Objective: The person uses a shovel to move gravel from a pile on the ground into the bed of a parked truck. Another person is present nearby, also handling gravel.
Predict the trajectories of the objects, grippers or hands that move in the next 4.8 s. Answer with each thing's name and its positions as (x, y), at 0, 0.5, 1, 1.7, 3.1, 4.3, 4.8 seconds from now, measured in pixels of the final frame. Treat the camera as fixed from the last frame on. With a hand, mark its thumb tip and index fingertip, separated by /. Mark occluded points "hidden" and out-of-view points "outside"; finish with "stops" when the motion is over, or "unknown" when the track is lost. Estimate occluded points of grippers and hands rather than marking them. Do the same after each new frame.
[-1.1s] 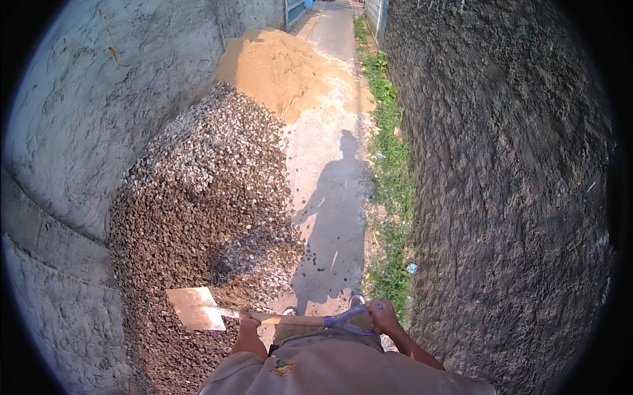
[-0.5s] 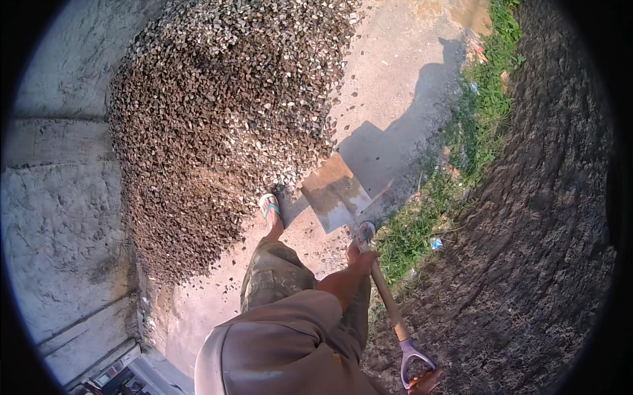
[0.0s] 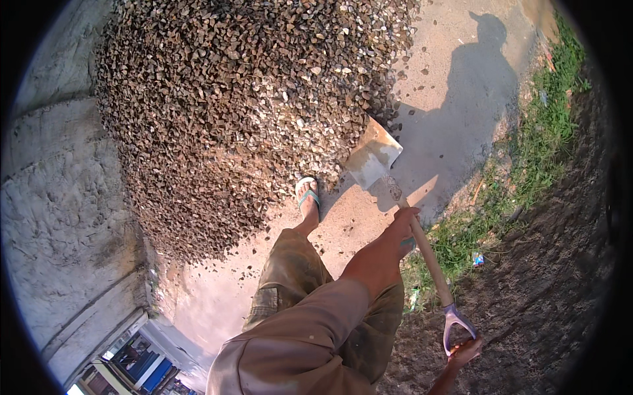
shovel with wooden shaft and purple grip: (417, 233) (376, 230) (155, 223) (454, 234) (149, 186) (393, 256) (319, 276)
left hand: (419, 211)/(417, 212) (373, 195)/(370, 196) (155, 179)/(154, 180) (442, 199)/(440, 204) (165, 145)/(167, 143) (389, 223)/(388, 225) (329, 231)/(326, 234)
right hand: (480, 339)/(470, 343) (483, 356)/(469, 363) (205, 317)/(223, 314) (556, 326)/(544, 332) (171, 312)/(193, 308) (471, 355)/(455, 364) outside

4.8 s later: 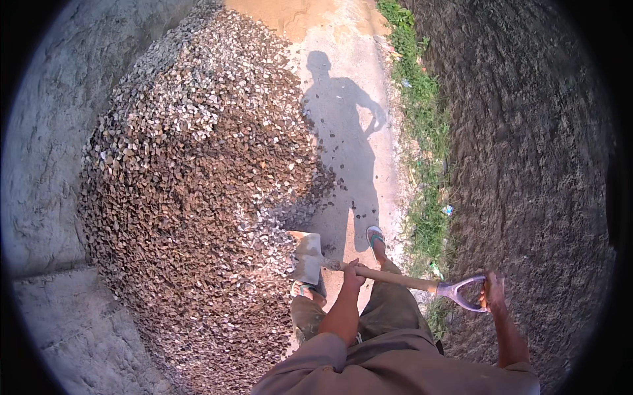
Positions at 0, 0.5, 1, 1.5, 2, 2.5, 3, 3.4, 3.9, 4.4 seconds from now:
shovel with wooden shaft and purple grip: (378, 276) (290, 327) (261, 320) (436, 211) (395, 173) (383, 217) (268, 317) (302, 287) (414, 218) (392, 246)
left hand: (356, 259)/(355, 263) (245, 306)/(247, 311) (202, 303)/(205, 306) (425, 204)/(424, 206) (377, 168)/(377, 170) (356, 210)/(356, 211) (220, 304)/(223, 308) (249, 279)/(251, 284) (398, 210)/(397, 213) (359, 233)/(358, 236)
right hand: (490, 270)/(487, 283) (404, 313)/(401, 315) (386, 295)/(385, 299) (531, 208)/(530, 222) (479, 149)/(480, 159) (488, 182)/(487, 195) (378, 306)/(383, 302) (429, 250)/(429, 258) (500, 209)/(500, 220) (486, 235)/(483, 244)

